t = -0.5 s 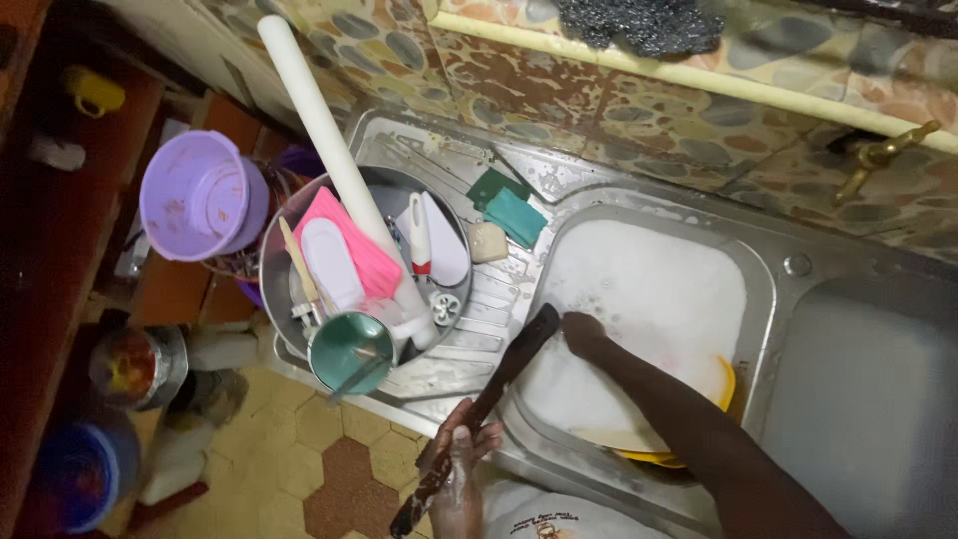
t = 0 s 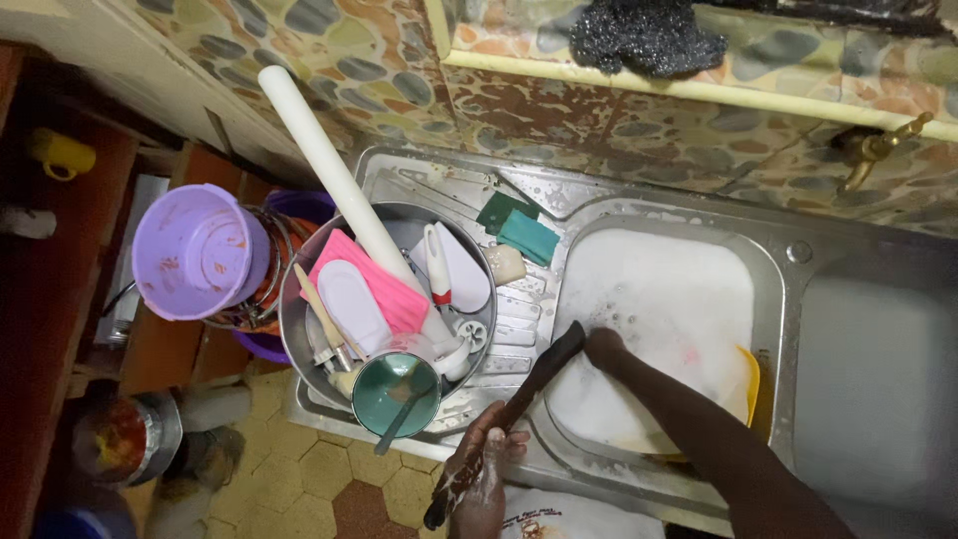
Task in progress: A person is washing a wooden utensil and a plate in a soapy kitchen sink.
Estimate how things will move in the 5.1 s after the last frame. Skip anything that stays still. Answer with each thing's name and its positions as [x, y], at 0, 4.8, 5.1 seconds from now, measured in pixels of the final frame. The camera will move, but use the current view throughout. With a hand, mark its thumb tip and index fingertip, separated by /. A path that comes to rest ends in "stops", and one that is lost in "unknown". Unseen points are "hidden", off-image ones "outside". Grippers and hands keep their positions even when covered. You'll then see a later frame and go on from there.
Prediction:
dark wooden cooking stick: [509, 415] [681, 278] [645, 315]
left hand: [495, 437]/[496, 412] [568, 390]/[581, 369] [570, 425]/[566, 427]
right hand: [585, 349]/[587, 349] [618, 342]/[603, 360] [630, 359]/[592, 376]

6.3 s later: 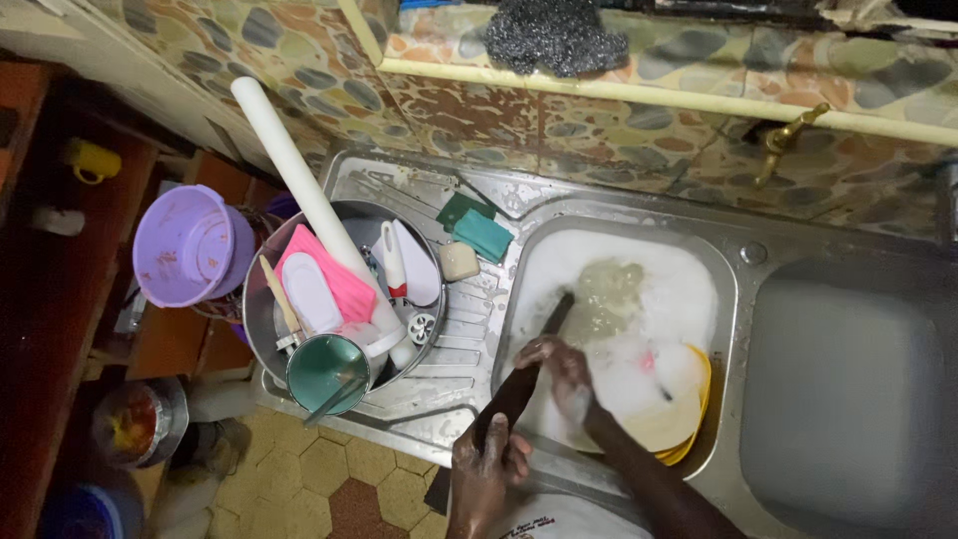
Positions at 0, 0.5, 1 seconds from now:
left hand: [501, 420]/[529, 460] [499, 462]/[507, 428] [488, 450]/[481, 420]
right hand: [586, 386]/[533, 363] [586, 319]/[571, 336] [673, 322]/[671, 286]

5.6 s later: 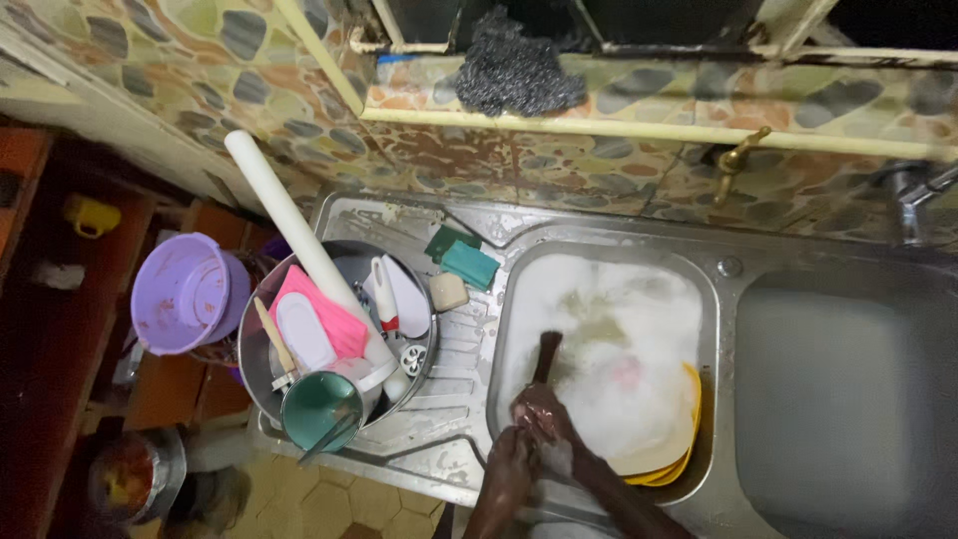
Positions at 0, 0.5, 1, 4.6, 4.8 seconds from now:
dark wooden cooking stick: [539, 386] [516, 422] [530, 410] [488, 350] [492, 360]
left hand: [523, 436]/[529, 437] [463, 513]/[480, 509] [510, 461]/[525, 486] [501, 341]/[512, 339] [530, 345]/[527, 351]
right hand: [517, 417]/[515, 426] [563, 324]/[552, 329] [603, 327]/[576, 338] [602, 378]/[540, 308] [617, 301]/[605, 295]

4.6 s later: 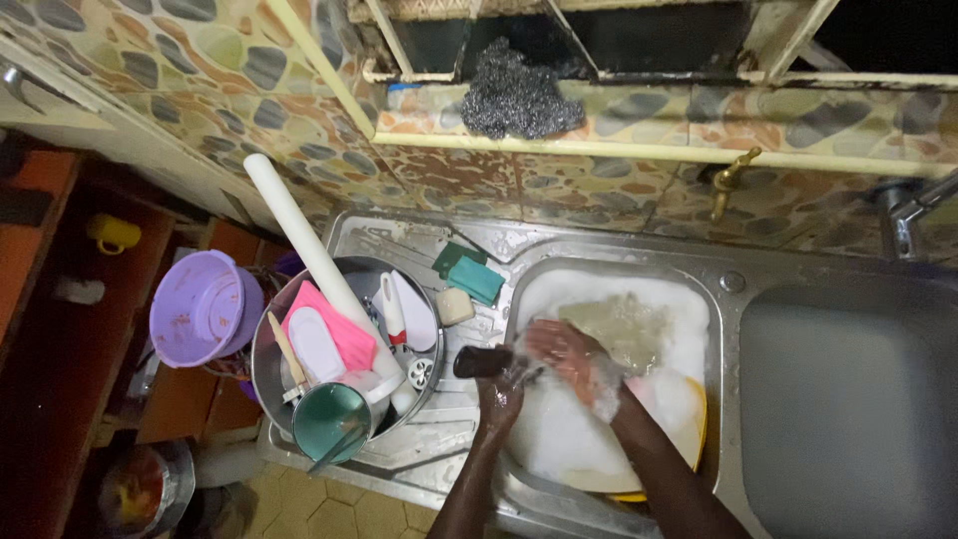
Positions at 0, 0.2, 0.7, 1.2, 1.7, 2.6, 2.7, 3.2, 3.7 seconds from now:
dark wooden cooking stick: [491, 362] [495, 371] [485, 346] [497, 347] [496, 333] [503, 338] [506, 342] [448, 364] [613, 339]
left hand: [504, 353]/[515, 351] [532, 357]/[528, 363] [506, 336]/[506, 339] [523, 343]/[497, 337] [506, 331]/[497, 308] [525, 340]/[521, 341] [525, 348]/[520, 359] [448, 358]/[438, 393] [493, 401]/[491, 372]
right hand: [601, 387]/[540, 320] [618, 315]/[606, 308] [557, 306]/[525, 312] [609, 311]/[605, 304] [568, 307]/[543, 324] [598, 318]/[570, 313] [566, 330]/[544, 325] [547, 394]/[550, 417] [654, 461]/[642, 478]

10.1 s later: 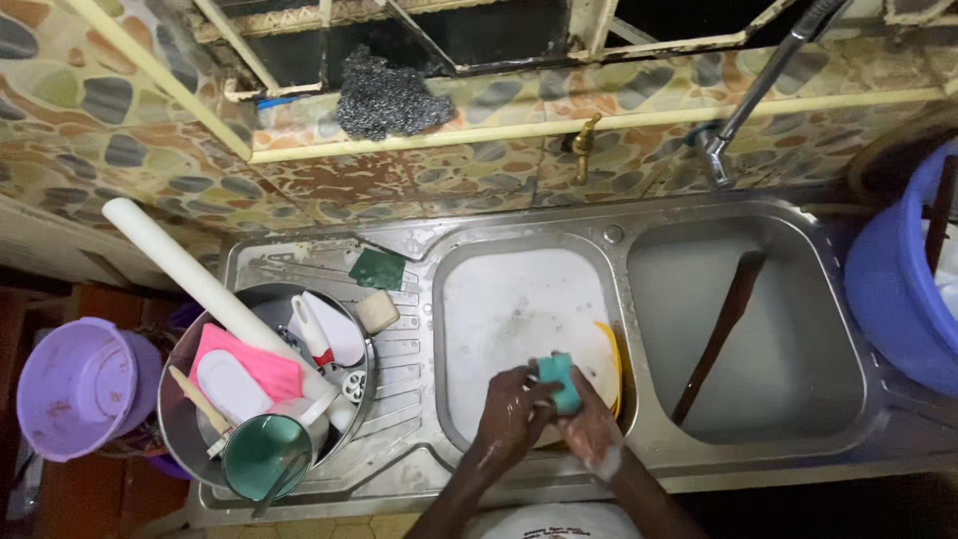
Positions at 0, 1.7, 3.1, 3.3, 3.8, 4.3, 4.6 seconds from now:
teal sponge: [558, 383] [504, 392] [404, 409] [410, 406] [427, 402] [483, 344] [523, 303]
beige soap bar: [376, 311] [460, 347] [391, 309] stops
cream plate: [590, 377] [590, 377] [571, 389] [572, 385] [513, 380] [503, 358] [529, 389]
left hand: [560, 410]/[563, 393] [477, 344]/[463, 341] [404, 417]/[371, 403] [436, 419]/[395, 387] [439, 404]/[420, 377] [559, 419]/[561, 373] [525, 319]/[531, 287]
right hand: [578, 375]/[552, 360] [520, 409]/[497, 375] [547, 446]/[539, 401] [538, 448]/[530, 416] [552, 385]/[543, 394] [567, 370]/[567, 350] [580, 374]/[570, 391]

